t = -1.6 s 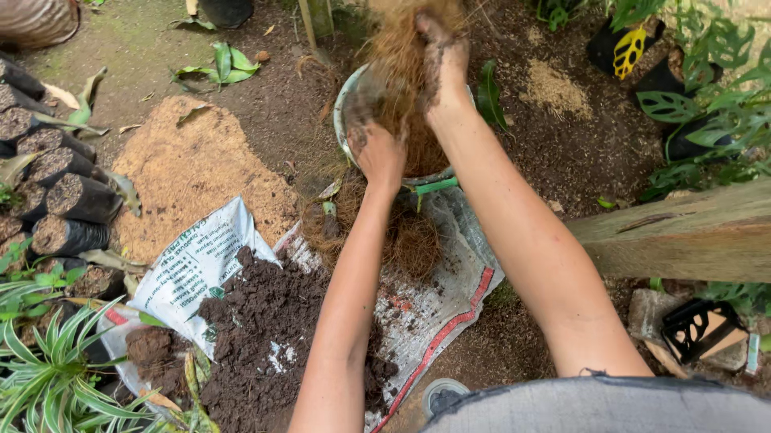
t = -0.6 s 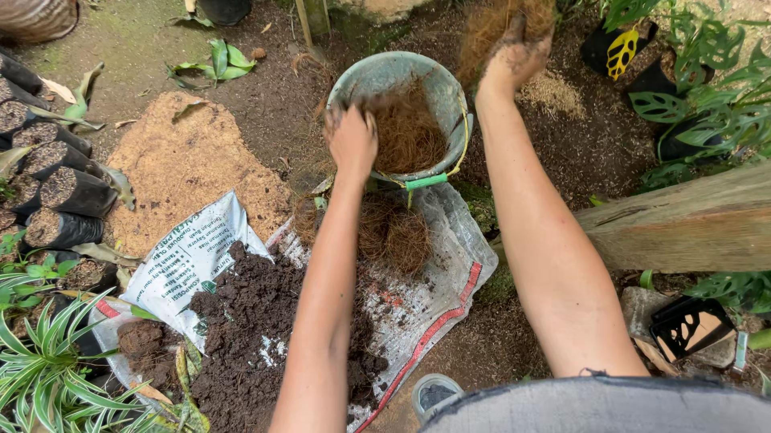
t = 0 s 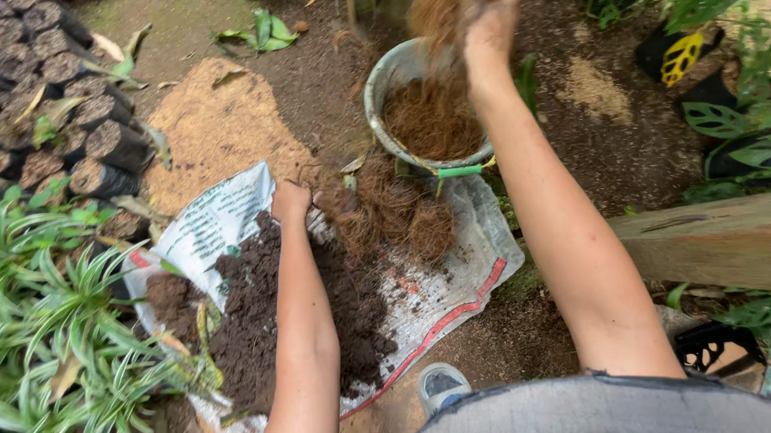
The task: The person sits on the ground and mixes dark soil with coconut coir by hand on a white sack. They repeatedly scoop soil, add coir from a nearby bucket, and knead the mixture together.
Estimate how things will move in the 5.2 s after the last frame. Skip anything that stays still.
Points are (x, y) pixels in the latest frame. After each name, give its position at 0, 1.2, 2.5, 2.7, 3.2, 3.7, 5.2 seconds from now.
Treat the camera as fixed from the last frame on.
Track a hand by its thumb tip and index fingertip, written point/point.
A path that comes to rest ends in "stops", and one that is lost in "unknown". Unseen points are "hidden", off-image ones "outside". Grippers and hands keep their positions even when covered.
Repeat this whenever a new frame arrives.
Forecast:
brown coir fiber ball: (440, 24) (255, 391) (261, 380) (257, 391) (259, 392) (264, 390) (278, 377)
left hand: (309, 184)/(299, 190) (247, 393)/(209, 398) (230, 387)/(244, 349) (238, 402)/(250, 361) (248, 393)/(243, 370) (252, 386)/(253, 371) (271, 385)/(268, 383)
right hand: (496, 4)/(480, 8) (258, 370)/(241, 351) (283, 383)/(256, 360) (283, 387)/(263, 353) (289, 389)/(272, 359) (282, 369)/(273, 361) (290, 350)/(290, 346)

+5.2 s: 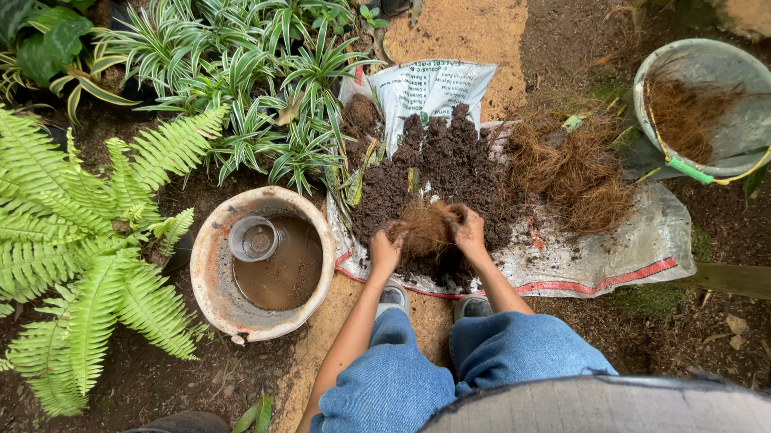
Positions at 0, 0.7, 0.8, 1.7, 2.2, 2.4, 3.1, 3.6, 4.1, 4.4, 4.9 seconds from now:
brown coir fiber ball: (424, 226) (413, 219) (412, 225) (405, 233) (420, 229) (418, 231) (414, 236) (432, 226) stops
loose clump of coir fiber: hidden hidden hidden hidden hidden hidden hidden (770, 96) (770, 96) outside outside
left hand: (400, 232)/(398, 229) (407, 228)/(394, 218) (402, 226)/(394, 217) (387, 222)/(401, 222) (407, 224)/(392, 218) (405, 224)/(397, 215) (417, 214)/(394, 207) (620, 104)/(612, 86) (741, 118)/(759, 90) (748, 128)/(759, 84) (745, 123)/(744, 103)
right hand: (447, 214)/(445, 212) (426, 222)/(430, 210) (418, 229)/(422, 214) (431, 221)/(431, 207) (435, 223)/(432, 213) (426, 227)/(421, 213) (573, 163)/(579, 159) (770, 130)/outside (709, 152)/(705, 140) outside outside

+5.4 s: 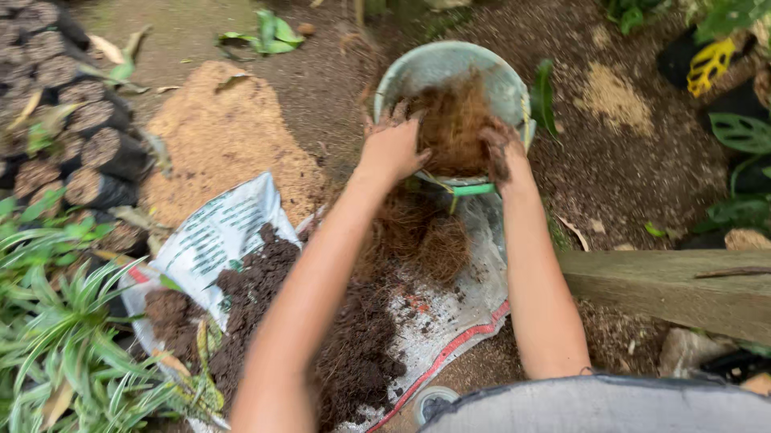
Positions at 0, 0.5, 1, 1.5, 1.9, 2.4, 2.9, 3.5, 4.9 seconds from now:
brown coir fiber ball: (292, 382) (292, 382) (287, 393) (283, 393) (270, 415) (277, 407) (278, 391) (282, 394) (255, 407)
loose clump of coir fiber: (455, 130) (283, 326) (284, 382) hidden hidden hidden hidden hidden hidden
left hand: (428, 153)/(419, 108) (192, 397)/(169, 377) (280, 399)/(259, 410) (268, 404)/(278, 386) (257, 419)/(277, 389) (274, 401)/(281, 381) (267, 401)/(274, 379) (265, 394)/(276, 377) outside/(219, 402)
right hand: (492, 113)/(490, 105) (289, 311)/(268, 287) (306, 362)/(294, 349) (292, 403)/(280, 387) outside/(248, 411) outside/(245, 395) (271, 400)/(262, 368) (280, 392)/(277, 355) (257, 406)/(256, 369)

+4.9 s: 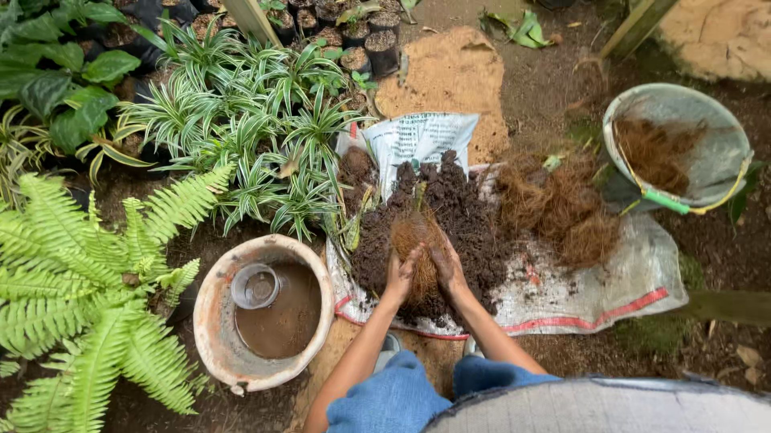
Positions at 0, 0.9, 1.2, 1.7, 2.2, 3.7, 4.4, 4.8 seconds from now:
brown coir fiber ball: (417, 250) (416, 248) (417, 246) (409, 252) (391, 242) (457, 213) (622, 218) (599, 217)
left hand: (412, 240)/(402, 228) (417, 249)/(400, 243) (410, 247)/(400, 246) (392, 242)/(406, 240) (385, 242)/(393, 235) (421, 212)/(431, 207) (582, 237)/(576, 212) (564, 218)/(554, 220)
right hand: (434, 244)/(434, 225) (423, 248)/(434, 228) (437, 244)/(435, 226) (421, 246)/(421, 232) (399, 272)/(407, 238) (477, 227)/(468, 196) (593, 257)/(604, 219) (557, 244)/(591, 226)

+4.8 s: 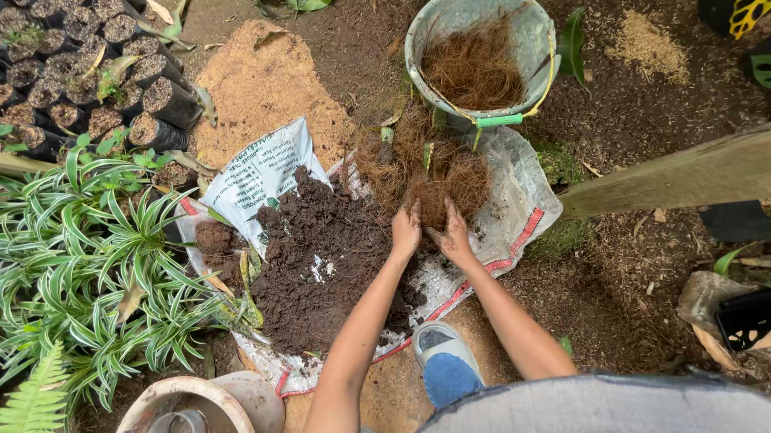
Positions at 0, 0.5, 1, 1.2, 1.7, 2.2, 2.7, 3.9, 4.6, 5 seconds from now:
brown coir fiber ball: (429, 202) (423, 189) (426, 190) (425, 195) (393, 239) stops
left hand: (417, 201)/(415, 203) (409, 203)/(399, 199) (423, 193)/(415, 183) (423, 191)/(414, 183) (369, 261)/(344, 238) (328, 326)/(301, 307) (293, 320)/(301, 320) (301, 351)/(291, 355) (297, 351)/(300, 366) (267, 352)/(271, 347)
right hand: (426, 227)/(444, 195) (425, 242)/(425, 211) (427, 228)/(447, 201) (431, 237)/(443, 205) (402, 253)/(410, 220) (370, 236)/(344, 230) (364, 301)/(342, 283) (316, 339)/(306, 305) (343, 316)/(325, 300) (345, 325)/(328, 303)

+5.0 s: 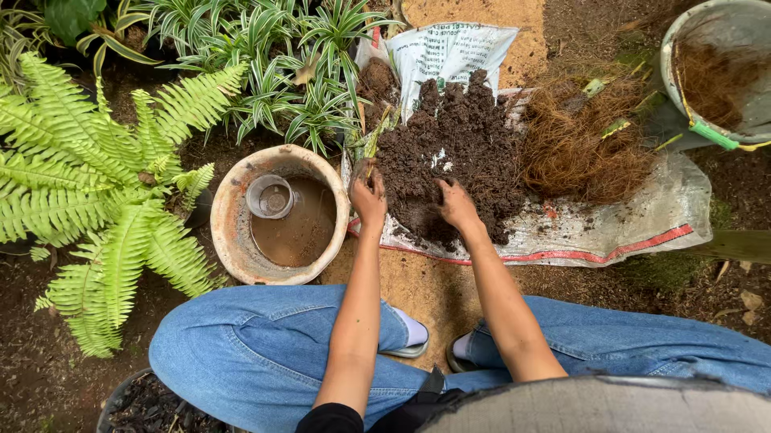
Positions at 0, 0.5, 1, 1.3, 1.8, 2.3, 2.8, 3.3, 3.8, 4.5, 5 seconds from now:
green and yellow snake plant cutting: (371, 154) (410, 170) (409, 172) (410, 161) (406, 166) (405, 170) (412, 166) (409, 167) (419, 175) (407, 172) (409, 168)
left hand: (375, 177)/(378, 176) (431, 197)/(419, 197) (412, 185)/(388, 162) (422, 167)/(391, 155) (412, 171)/(403, 169) (408, 180)/(402, 173) (419, 184)/(407, 170) (417, 164)/(407, 176) (422, 175)/(415, 164) (399, 168)/(415, 155) (419, 166)/(420, 157)
right hand: (436, 207)/(435, 181) (431, 203)/(439, 182) (446, 198)/(452, 171) (433, 203)/(427, 182) (460, 194)/(486, 163) (481, 186)/(484, 176) (491, 165)/(498, 154) (458, 198)/(445, 171) (452, 187)/(451, 183) (442, 191)/(433, 179) (439, 211)/(427, 190)

